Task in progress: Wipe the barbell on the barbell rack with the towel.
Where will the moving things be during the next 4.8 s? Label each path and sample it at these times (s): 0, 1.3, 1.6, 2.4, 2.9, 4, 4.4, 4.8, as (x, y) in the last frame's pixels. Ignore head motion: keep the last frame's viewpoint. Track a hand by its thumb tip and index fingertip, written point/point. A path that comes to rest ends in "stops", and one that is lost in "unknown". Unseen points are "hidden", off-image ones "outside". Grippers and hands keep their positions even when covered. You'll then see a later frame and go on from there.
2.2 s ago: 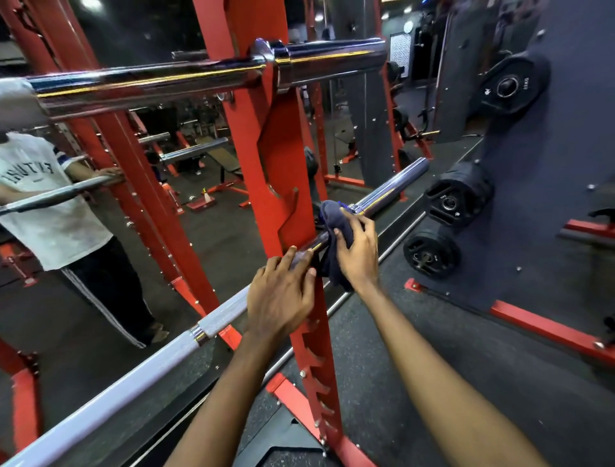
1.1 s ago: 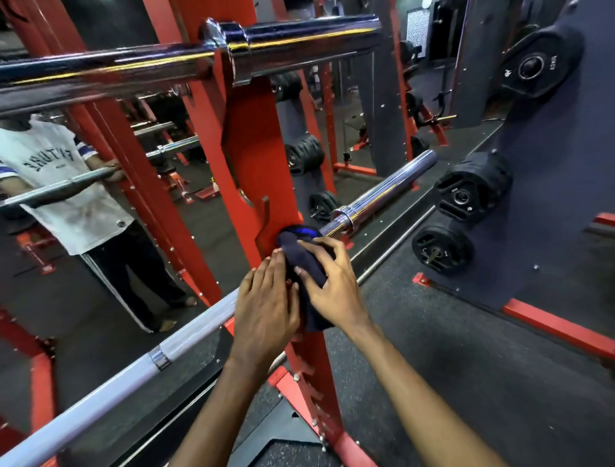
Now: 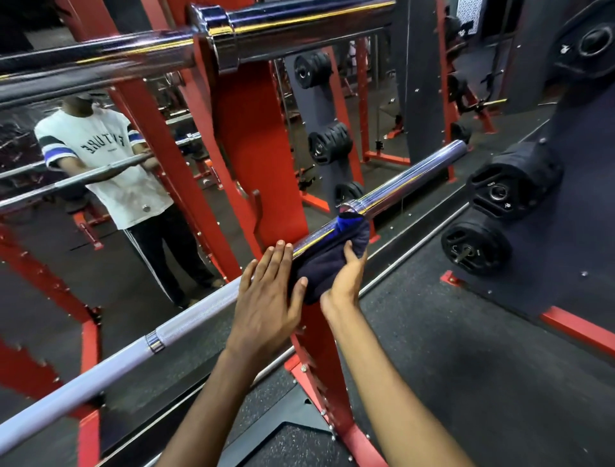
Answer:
dark grey and blue towel: (332, 252) (370, 208) (381, 199) (392, 192) (389, 191) (383, 218) (422, 174) (429, 172)
left hand: (300, 278)/(286, 245) (340, 232)/(335, 206) (347, 232)/(348, 198) (362, 223)/(351, 194) (369, 212)/(358, 199) (376, 192)/(357, 186) (391, 184)/(384, 168) (402, 178)/(390, 172)
right hand: (341, 240)/(336, 241) (364, 201)/(366, 183) (368, 191)/(369, 178) (383, 173)/(381, 170) (379, 180)/(378, 176) (413, 193)/(401, 190) (408, 174)/(417, 160) (409, 160)/(411, 155)

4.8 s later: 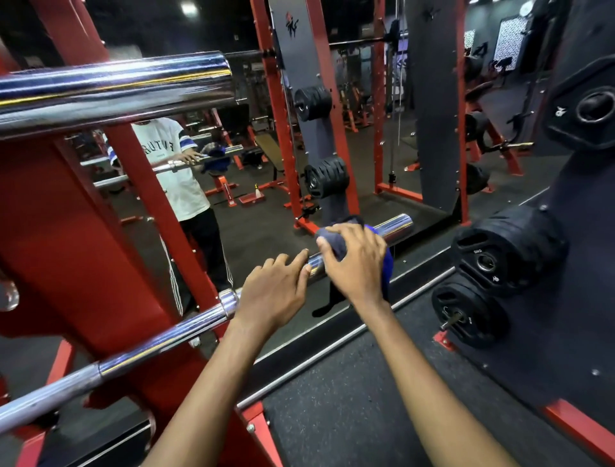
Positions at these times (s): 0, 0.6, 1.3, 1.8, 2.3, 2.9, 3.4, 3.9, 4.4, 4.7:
dark grey and blue towel: (352, 255) (379, 238) (364, 264) (355, 279) (359, 185) (183, 82) (116, 92) (160, 78) (67, 88) (16, 99)
left hand: (308, 264)/(305, 250) (341, 255)/(337, 232) (337, 249)/(337, 232) (336, 251)/(334, 235) (293, 200)/(299, 178) (10, 74)/(25, 75) outside outside outside outside
right hand: (327, 239)/(334, 231) (371, 229)/(379, 217) (393, 247)/(369, 239) (389, 251)/(370, 251) (376, 153)/(385, 160) (162, 49)/(182, 25) (56, 105)/(53, 49) (112, 53)/(128, 24) (25, 74)/(31, 24) outside

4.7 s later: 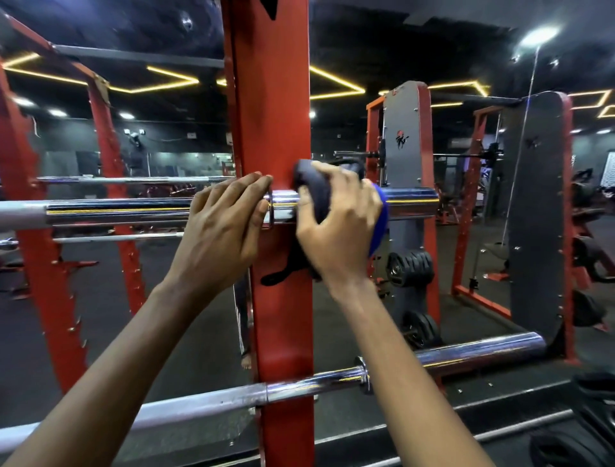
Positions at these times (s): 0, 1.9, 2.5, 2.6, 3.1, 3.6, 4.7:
dark grey and blue towel: (332, 204) (408, 231) (331, 207) (324, 215) (270, 197) (188, 225) (146, 225)
left hand: (261, 203)/(266, 178) (259, 212)/(254, 173) (191, 223)/(195, 187) (165, 222)/(175, 184) (111, 211)/(122, 185) (8, 200)/(28, 197) outside
right hand: (305, 189)/(317, 168) (404, 219)/(416, 220) (301, 192)/(309, 172) (288, 191)/(296, 172) (250, 154)/(262, 140) (116, 196)/(133, 164) (91, 186)/(125, 177)

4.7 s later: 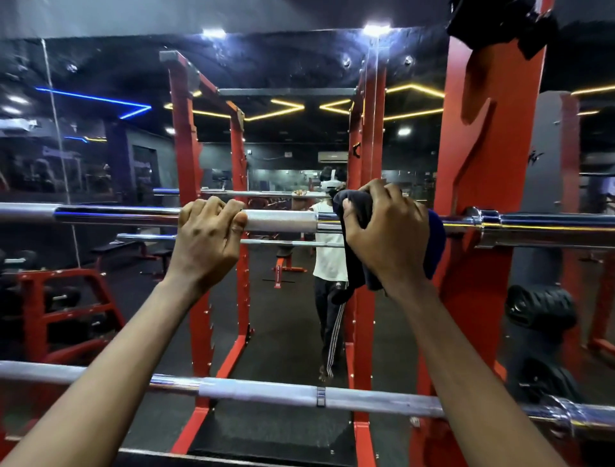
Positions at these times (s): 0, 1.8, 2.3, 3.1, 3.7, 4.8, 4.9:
dark grey and blue towel: (380, 236) (336, 246) (323, 238) (303, 226) (222, 231) (195, 229) (180, 229)
left hand: (238, 213)/(238, 212) (205, 225)/(215, 197) unknown
right hand: (348, 202)/(363, 196) (339, 237)/(379, 237) unknown

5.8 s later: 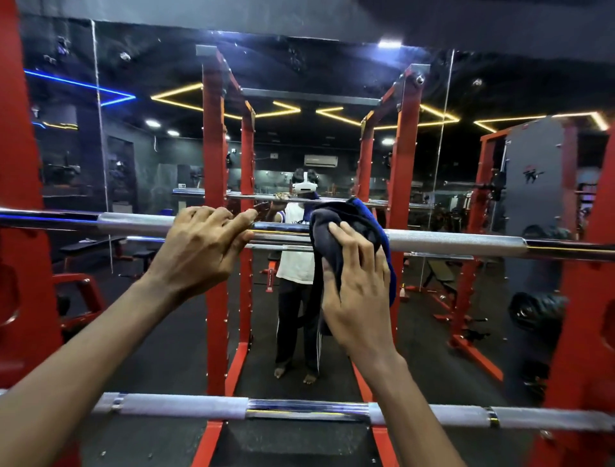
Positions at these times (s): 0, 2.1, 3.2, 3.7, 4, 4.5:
dark grey and blue towel: (351, 246) (266, 244) (201, 242) (168, 237) (190, 240) (179, 236)
left hand: (244, 229)/(244, 210) (144, 222)/(157, 198) (100, 224)/(115, 208) (89, 223)/(99, 205) (66, 222)/(78, 206) (56, 221)/(79, 204)
right hand: (325, 263)/(332, 225) (252, 237)/(277, 212) (167, 229)/(179, 211) (128, 230)/(136, 203) (153, 223)/(165, 202) (168, 243)/(162, 202)

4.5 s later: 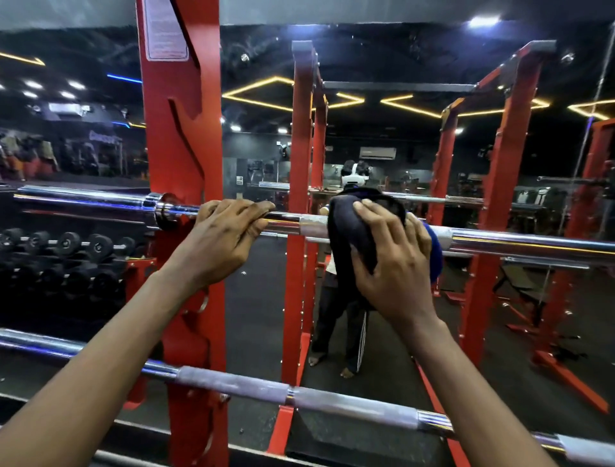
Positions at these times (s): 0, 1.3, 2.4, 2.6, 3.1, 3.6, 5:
dark grey and blue towel: (377, 241) (270, 270) (230, 236) (227, 237) (218, 233) (217, 229) (145, 223)
left hand: (260, 222)/(269, 205) (181, 229)/(179, 187) (156, 215)/(165, 188) (155, 214)/(164, 187) (156, 213)/(159, 188) (152, 212)/(158, 186) (34, 188)/(62, 188)
right hand: (360, 247)/(363, 206) (287, 248)/(299, 242) (200, 215)/(210, 196) (205, 222)/(206, 197) (195, 224)/(163, 201) (227, 213)/(199, 175) (136, 211)/(136, 176)

